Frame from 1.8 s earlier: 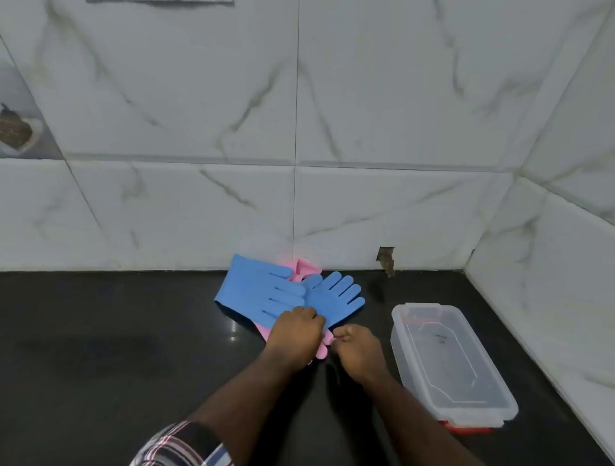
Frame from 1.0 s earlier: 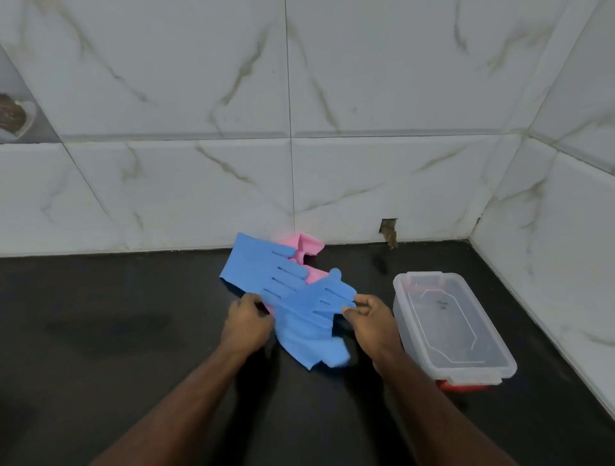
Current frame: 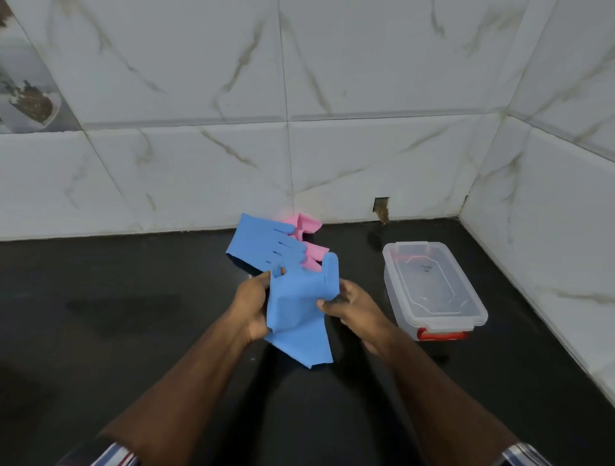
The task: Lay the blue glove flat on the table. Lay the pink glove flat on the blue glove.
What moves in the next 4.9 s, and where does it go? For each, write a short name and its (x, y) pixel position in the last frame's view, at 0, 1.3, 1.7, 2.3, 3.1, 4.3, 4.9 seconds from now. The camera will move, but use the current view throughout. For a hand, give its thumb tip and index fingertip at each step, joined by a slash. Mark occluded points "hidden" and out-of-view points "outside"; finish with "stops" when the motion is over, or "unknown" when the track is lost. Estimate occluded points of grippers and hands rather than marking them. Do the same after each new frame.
blue silicone glove: (300, 309) (292, 305) (287, 344) (287, 337) (289, 367) (305, 372) (304, 371)
left hand: (284, 274)/(296, 274) (269, 274)/(284, 246) (192, 365)/(186, 340) (243, 363)/(249, 358) (242, 408)/(247, 404) (267, 355)/(267, 333) (272, 299)/(279, 274)
right hand: (317, 304)/(323, 286) (322, 289)/(313, 284) (318, 315)/(313, 309) (339, 358)/(329, 350) (345, 393)/(333, 385) (343, 342)/(344, 325) (322, 276)/(329, 269)

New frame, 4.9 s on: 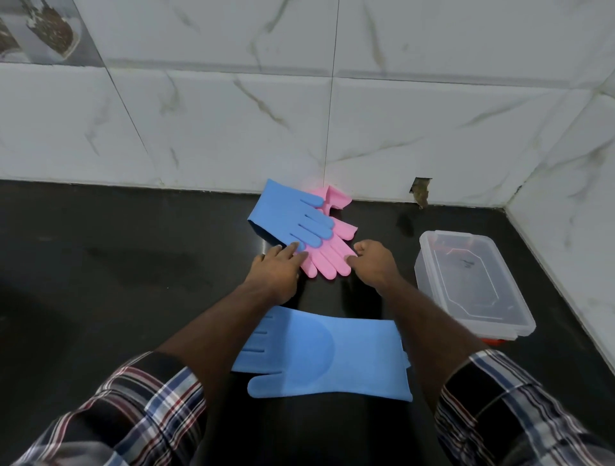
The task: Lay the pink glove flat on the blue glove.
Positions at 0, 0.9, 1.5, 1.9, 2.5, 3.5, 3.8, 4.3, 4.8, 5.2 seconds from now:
pink silicone glove: (329, 252) (332, 264) (339, 259) (350, 261) (307, 289) (311, 292) (319, 275) (315, 348) (316, 343) (318, 342)
left hand: (294, 275)/(304, 249) (338, 242)/(324, 254) (359, 293)/(349, 273) (326, 233)/(336, 238) (243, 264)/(242, 264) (279, 260)/(272, 267) (274, 235)/(270, 247) (237, 299)/(239, 303) (237, 327)/(234, 325) (232, 314)/(236, 317)
right hand: (349, 257)/(357, 251) (332, 271)/(320, 269) (390, 277)/(387, 271) (397, 278)/(395, 268) (376, 278)/(379, 267) (380, 262)/(380, 266) (392, 246)/(391, 250) (391, 339)/(387, 340) (387, 317)/(397, 300) (393, 307)/(400, 313)

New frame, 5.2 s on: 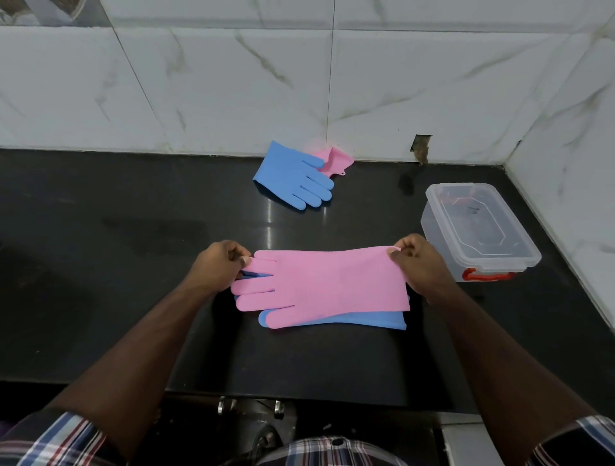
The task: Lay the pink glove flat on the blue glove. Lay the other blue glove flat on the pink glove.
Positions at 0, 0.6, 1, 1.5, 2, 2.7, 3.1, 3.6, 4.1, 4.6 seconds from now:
blue silicone glove: (351, 318) (351, 318) (351, 318) (400, 269) (381, 276) (355, 284) stops
pink silicone glove: (322, 283) (320, 289) (317, 292) (316, 260) (315, 260) (318, 258) (318, 259) (319, 261) (315, 263) (317, 275)
left hand: (243, 258)/(247, 261) (241, 248)/(245, 253) (247, 264)/(242, 272) (242, 228)/(240, 231) (270, 288)/(274, 271) (275, 280)/(277, 277) (239, 244)/(233, 237) (247, 244)/(243, 254) (261, 227)/(259, 229) (294, 198)/(286, 189)
right hand: (391, 248)/(397, 254) (395, 267)/(400, 265) (385, 273)/(390, 251) (386, 234)/(386, 229) (375, 294)/(373, 279) (394, 285)/(385, 280) (386, 244)/(396, 231) (392, 239)/(394, 238) (359, 243)/(359, 237) (335, 192)/(336, 187)

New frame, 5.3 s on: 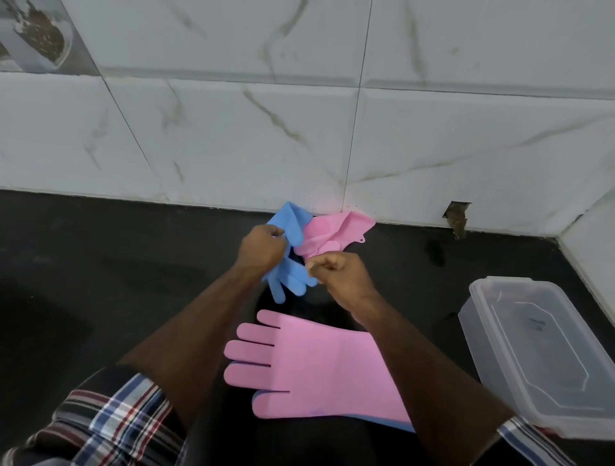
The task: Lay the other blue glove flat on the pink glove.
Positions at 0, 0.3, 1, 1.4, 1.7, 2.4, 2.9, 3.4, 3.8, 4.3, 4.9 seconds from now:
blue silicone glove: (289, 250) (287, 233) (298, 276) (298, 283) (313, 283) (329, 361) (327, 351) (328, 384) (330, 375) (328, 362) (324, 364)
left hand: (278, 241)/(284, 244) (266, 219)/(269, 196) (267, 262)/(273, 246) (266, 252)/(270, 256) (277, 246)/(278, 251) (257, 361)/(259, 356) (267, 368)/(270, 372) (231, 353)/(234, 357) (237, 342)/(237, 348) (220, 340)/(228, 343) (227, 343)/(228, 346)
right hand: (310, 269)/(306, 265) (351, 255)/(383, 224) (357, 269)/(357, 238) (361, 260)/(358, 263) (389, 269)/(390, 269) (392, 400)/(388, 379) (415, 374)/(405, 365) (405, 414)/(399, 392) (427, 365)/(425, 347) (436, 332)/(431, 319) (382, 415)/(380, 391)

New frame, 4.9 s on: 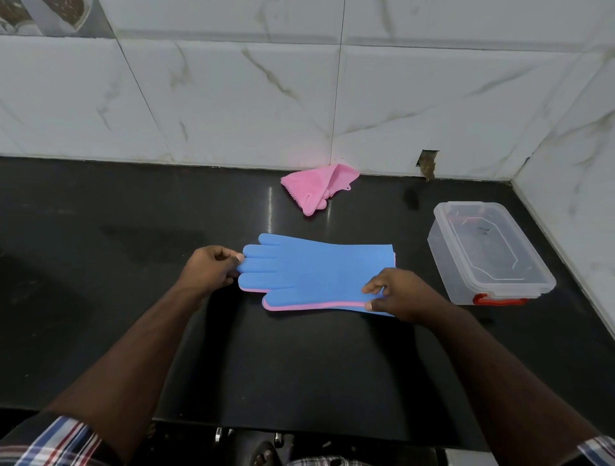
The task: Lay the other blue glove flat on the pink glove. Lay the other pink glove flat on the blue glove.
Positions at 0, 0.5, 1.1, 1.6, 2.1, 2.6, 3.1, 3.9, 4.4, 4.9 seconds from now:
pink silicone glove: (322, 306) (322, 306) (322, 306) (319, 274) (335, 197) stops
blue silicone glove: (319, 272) (320, 273) (322, 192) (320, 211) (321, 221) (327, 196) (326, 223) (313, 270) (316, 274) (317, 281)
left hand: (240, 258)/(241, 262) (242, 260)/(240, 261) (255, 180)/(252, 173) (252, 256)/(252, 255) (280, 227)/(282, 222) (287, 180)/(292, 183) (278, 209)/(282, 213) (245, 279)/(245, 261) (235, 277)/(242, 276) (237, 270)/(230, 261)
right hand: (365, 303)/(364, 290) (372, 297)/(363, 287) (376, 224)/(370, 212) (361, 241)/(358, 243) (371, 219)/(363, 216) (378, 199)/(375, 203) (387, 227)/(380, 222) (360, 301)/(357, 292) (376, 290)/(372, 284) (393, 275)/(400, 260)

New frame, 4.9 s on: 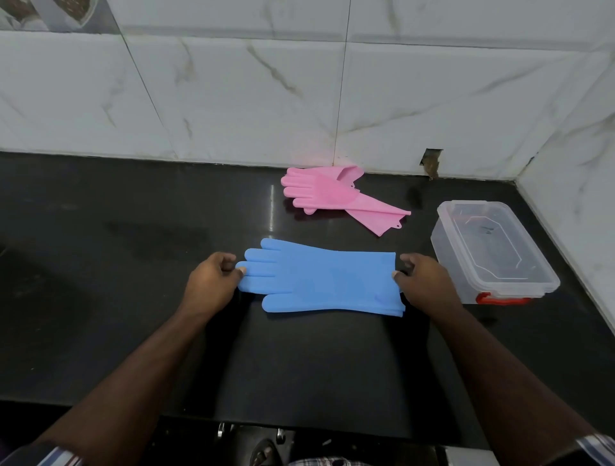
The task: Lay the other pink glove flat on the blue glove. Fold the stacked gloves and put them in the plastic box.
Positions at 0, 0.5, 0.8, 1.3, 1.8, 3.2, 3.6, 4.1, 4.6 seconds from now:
blue silicone glove: (332, 308) (332, 308) (332, 308) (341, 306) (328, 305) (292, 278) (299, 303) (322, 299) (317, 299)
blue silicone glove: (320, 279) (329, 278) (331, 277) (329, 277) (325, 275) (289, 260) (293, 275) (311, 265) (310, 264)
left hand: (241, 267)/(234, 257) (327, 283)/(320, 251) (329, 287)/(319, 252) (329, 288)/(319, 252) (312, 271)/(310, 243) (243, 272)/(253, 264) (296, 280)/(299, 253) (325, 288)/(324, 259) (314, 276)/(316, 251)
right hand: (396, 273)/(404, 258) (387, 256)/(397, 260) (388, 269)/(396, 249) (385, 288)/(384, 263) (380, 283)/(379, 243) (246, 266)/(250, 255) (294, 255)/(301, 219) (322, 260)/(321, 221) (317, 256)/(317, 216)

